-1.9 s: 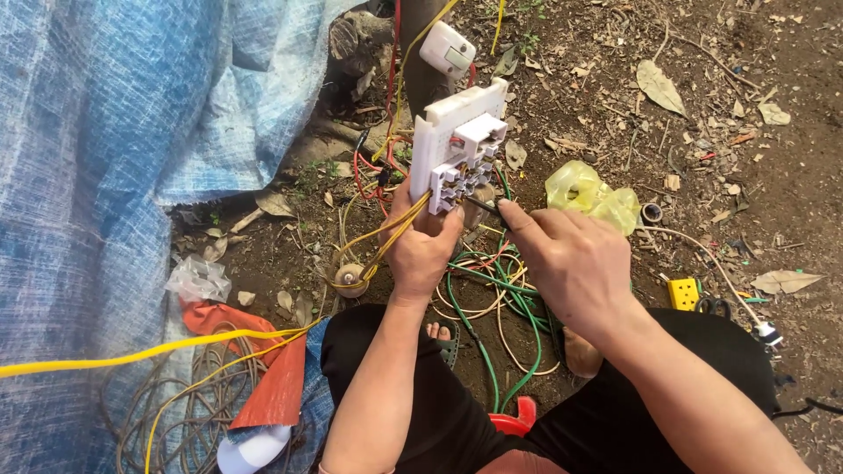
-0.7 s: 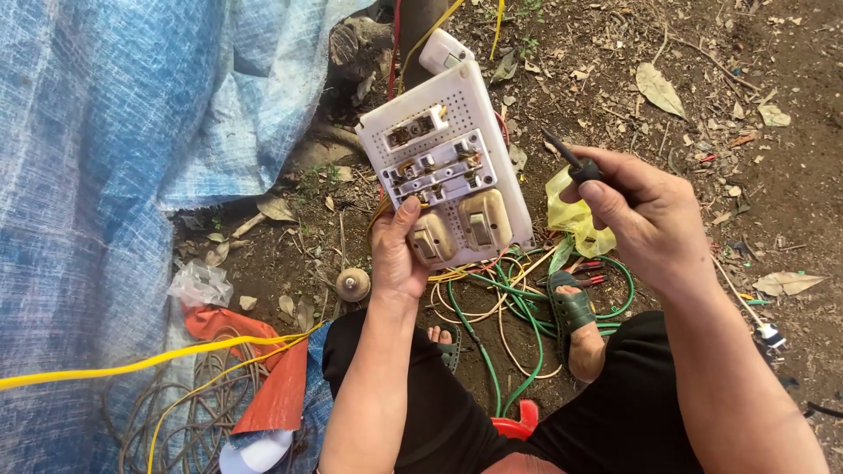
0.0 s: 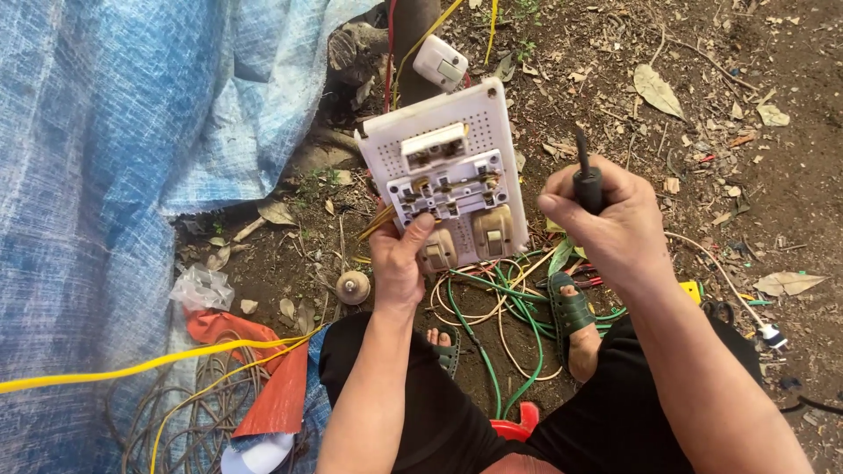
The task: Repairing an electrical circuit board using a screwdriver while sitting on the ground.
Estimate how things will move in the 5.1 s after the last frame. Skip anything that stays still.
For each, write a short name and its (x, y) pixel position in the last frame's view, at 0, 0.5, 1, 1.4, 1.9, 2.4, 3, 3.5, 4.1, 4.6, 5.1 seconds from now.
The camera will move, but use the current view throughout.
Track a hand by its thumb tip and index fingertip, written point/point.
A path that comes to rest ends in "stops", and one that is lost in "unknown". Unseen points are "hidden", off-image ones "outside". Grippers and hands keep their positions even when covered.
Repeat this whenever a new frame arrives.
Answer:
white electrical switchboard: (443, 178) (447, 178) (455, 183) (455, 184) (441, 168) (445, 161) (432, 13) outside outside outside outside
black-handled screwdriver: (587, 182) (560, 187) (553, 186) (550, 182) (555, 194) (546, 191) (520, 94) (516, 67) (517, 29) (535, 51) (554, 49)
left hand: (429, 216)/(419, 191) (451, 225)/(417, 193) (455, 228)/(427, 198) (455, 225)/(428, 196) (410, 213)/(417, 201) (458, 226)/(444, 191) (448, 90)/(413, 48) (429, 142)/(322, 23) (399, 96)/outside (432, 117)/(335, 37) (459, 106)/(350, 22)
right hand: (545, 201)/(562, 200) (520, 199)/(521, 191) (520, 199)/(522, 193) (518, 197)/(520, 191) (522, 209)/(521, 185) (515, 209)/(513, 187) (476, 111)/(493, 60) (460, 76)/(475, 21) (457, 46)/outside (487, 70)/(498, 10) (511, 54)/(516, 10)

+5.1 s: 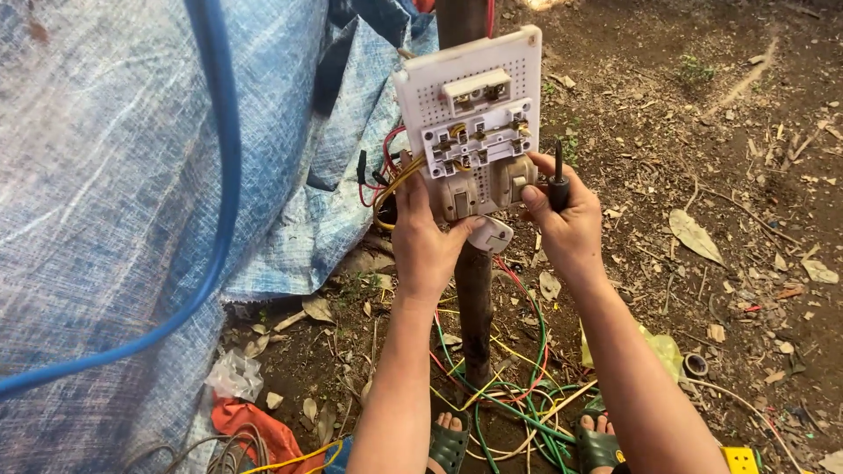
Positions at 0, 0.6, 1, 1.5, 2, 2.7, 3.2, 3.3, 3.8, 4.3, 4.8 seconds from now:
white electrical switchboard: (472, 126) (474, 124) (472, 124) (471, 120) (468, 115) (474, 114) (476, 112) stops
black-handled screwdriver: (558, 187) (559, 189) (590, 177) (577, 199) (575, 224) (530, 222) (522, 226) (524, 221) (526, 218) (517, 228) (507, 230)
left hand: (487, 219)/(414, 160) (491, 218)/(413, 153) (486, 218)/(410, 155) (482, 210)/(431, 158) (484, 208)/(433, 155) (491, 207)/(426, 147) (489, 210)/(416, 144) (490, 211)/(416, 143) (490, 209)/(422, 145) (491, 204)/(411, 139) (489, 209)/(411, 139)
right hand: (526, 188)/(531, 160) (528, 188)/(533, 160) (555, 177)/(556, 158) (576, 215)/(567, 171) (581, 239)/(570, 211) (545, 242)/(532, 204) (521, 250)/(537, 226) (523, 243)/(540, 222) (537, 244)/(541, 235) (508, 249)/(539, 236) (539, 262)/(522, 243)

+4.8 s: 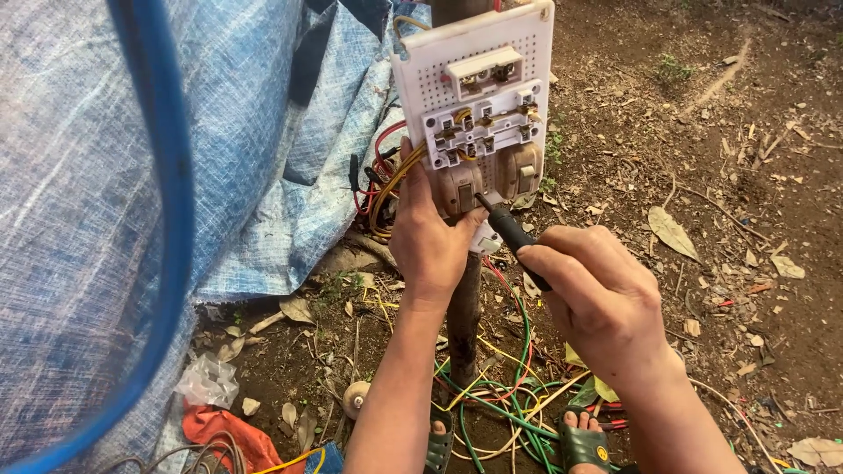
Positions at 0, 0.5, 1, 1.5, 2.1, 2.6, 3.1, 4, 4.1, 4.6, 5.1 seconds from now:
black-handled screwdriver: (512, 237) (519, 240) (521, 235) (528, 230) (523, 238) (544, 219) (542, 220) (522, 229) (527, 227) (519, 227) (520, 226)
right hand: (546, 270)/(530, 251) (492, 287)/(523, 230) (516, 254)/(532, 239) (516, 257)/(543, 231) (521, 278)/(552, 241) (557, 241)/(589, 219) (554, 246)/(587, 222) (554, 262)/(559, 252) (556, 260)/(562, 248) (539, 286)/(542, 274) (541, 265)/(542, 260)

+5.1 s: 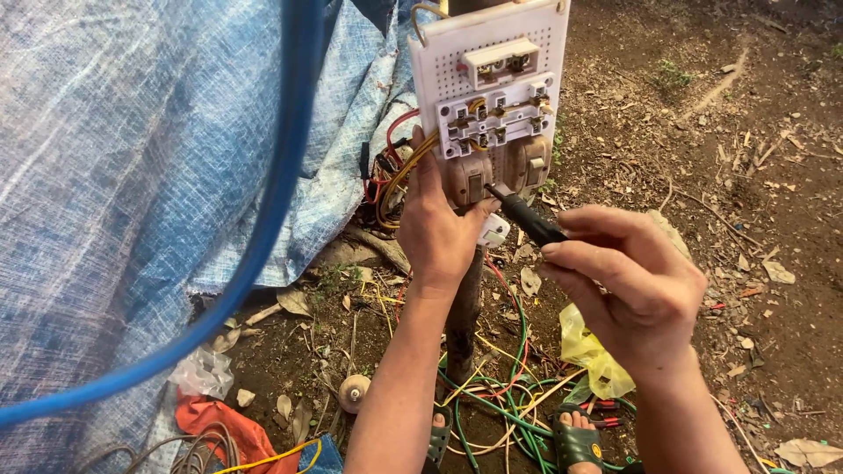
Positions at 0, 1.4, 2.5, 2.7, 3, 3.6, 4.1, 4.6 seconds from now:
white electrical switchboard: (490, 97) (490, 99) (497, 96) (497, 95) (496, 97) (501, 95) (507, 98) (508, 98)
black-handled screwdriver: (529, 221) (528, 223) (533, 222) (539, 225) (539, 214) (518, 223) (517, 228) (510, 233)
left hand: (498, 200)/(419, 129) (501, 200)/(419, 129) (501, 201)/(422, 124) (503, 199)/(424, 124) (503, 200)/(423, 126) (489, 190)/(431, 125) (488, 196)/(440, 130) (484, 195)/(439, 129)
right hand: (549, 261)/(552, 256) (542, 272)/(552, 257) (557, 275)/(562, 252) (540, 277)/(556, 248) (572, 242)/(569, 228) (547, 251)/(549, 235) (541, 254)/(553, 240) (522, 267)/(538, 262)

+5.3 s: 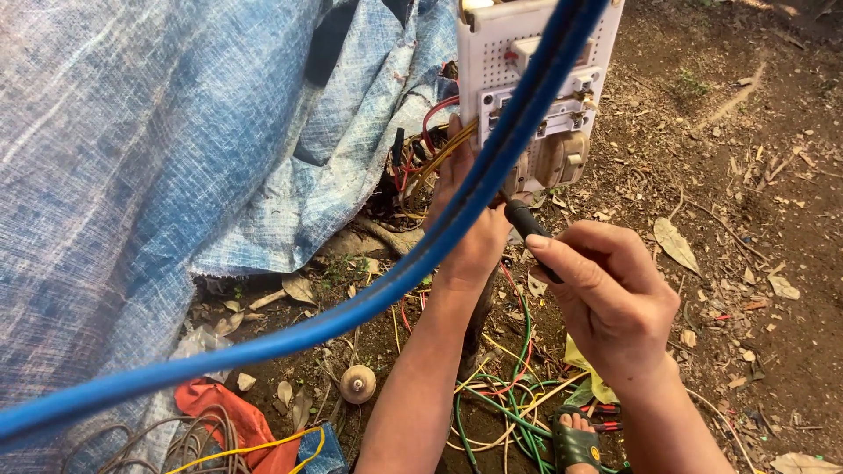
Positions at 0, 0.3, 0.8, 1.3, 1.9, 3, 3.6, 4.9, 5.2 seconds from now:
left hand: (513, 181)/(459, 117) (517, 186)/(461, 118) (517, 183)/(467, 120) (491, 197)/(458, 128) (507, 190)/(454, 118) (508, 188)/(453, 118) (508, 181)/(453, 115) (508, 187)/(461, 118) (502, 187)/(457, 115)
right hand: (557, 262)/(540, 244) (550, 259)/(564, 234) (539, 263)/(548, 231) (534, 269)/(532, 241) (531, 257)/(539, 244) (546, 262)/(566, 258) (558, 268)/(569, 259) (561, 250)/(567, 235) (559, 255)/(582, 237)

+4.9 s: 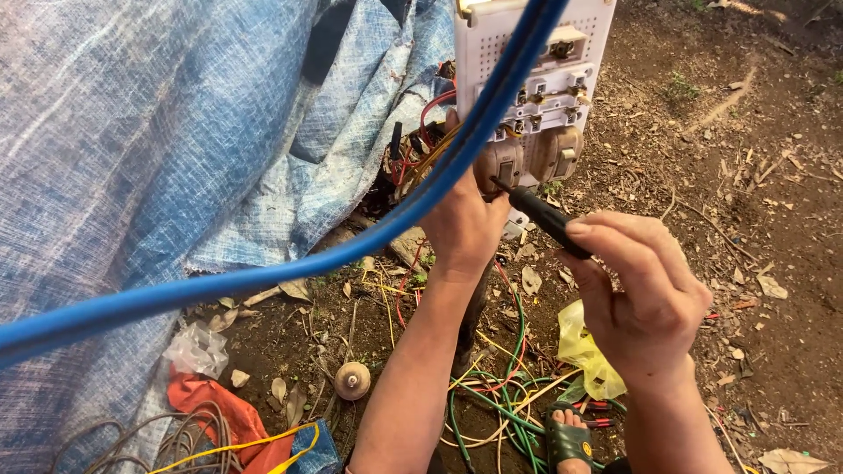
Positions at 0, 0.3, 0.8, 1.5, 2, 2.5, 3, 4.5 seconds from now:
black-handled screwdriver: (541, 216) (534, 211) (539, 221) (537, 218) (579, 209) (579, 206) (590, 203) (570, 209)
left hand: (508, 185)/(463, 116) (502, 185)/(458, 113) (497, 190)/(461, 118) (500, 183)/(451, 113) (517, 189)/(451, 113) stops
right hand: (561, 245)/(568, 231) (559, 251)/(582, 233) (550, 258)/(564, 246) (550, 256)/(549, 252) (605, 225)/(618, 219) (599, 219)/(619, 203) (610, 215)/(644, 199) (587, 259)/(590, 249)

